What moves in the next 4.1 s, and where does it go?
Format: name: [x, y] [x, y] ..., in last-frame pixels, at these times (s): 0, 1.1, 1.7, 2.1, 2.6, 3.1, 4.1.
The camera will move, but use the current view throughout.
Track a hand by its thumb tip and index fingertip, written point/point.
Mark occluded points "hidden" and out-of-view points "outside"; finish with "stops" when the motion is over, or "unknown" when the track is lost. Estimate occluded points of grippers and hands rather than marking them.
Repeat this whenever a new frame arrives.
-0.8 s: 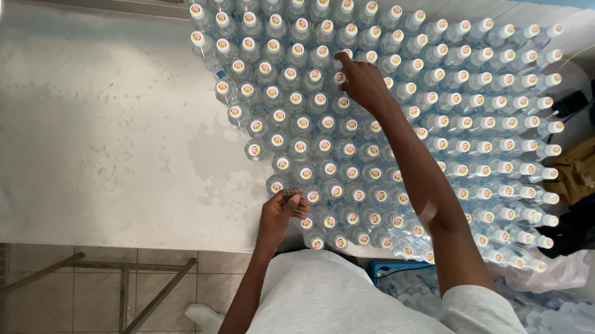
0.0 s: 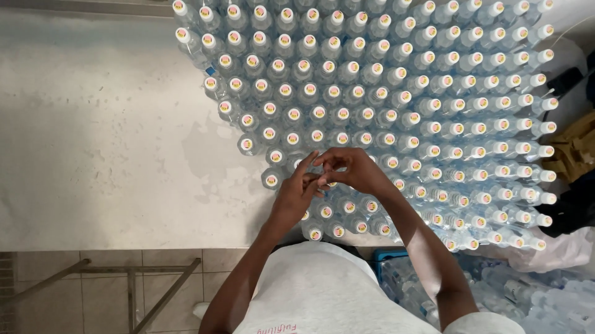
small clear sticker backing strip: [318, 176] [293, 191] [294, 190] [304, 195] [300, 221] [282, 234] [243, 241]
round pink and yellow sticker: [323, 180] [358, 45] stops
left hand: [321, 180]/[315, 153] [298, 189]/[295, 169] [299, 187]/[298, 170] [310, 196]/[307, 179] [307, 218]/[303, 199] [286, 235]/[287, 214] [244, 241]/[248, 224]
right hand: [319, 182]/[315, 162] [358, 50]/[355, 43] [365, 55]/[357, 48] [357, 69]/[357, 57] [360, 63]/[352, 54] [352, 68]/[358, 62] [359, 64]/[357, 63]

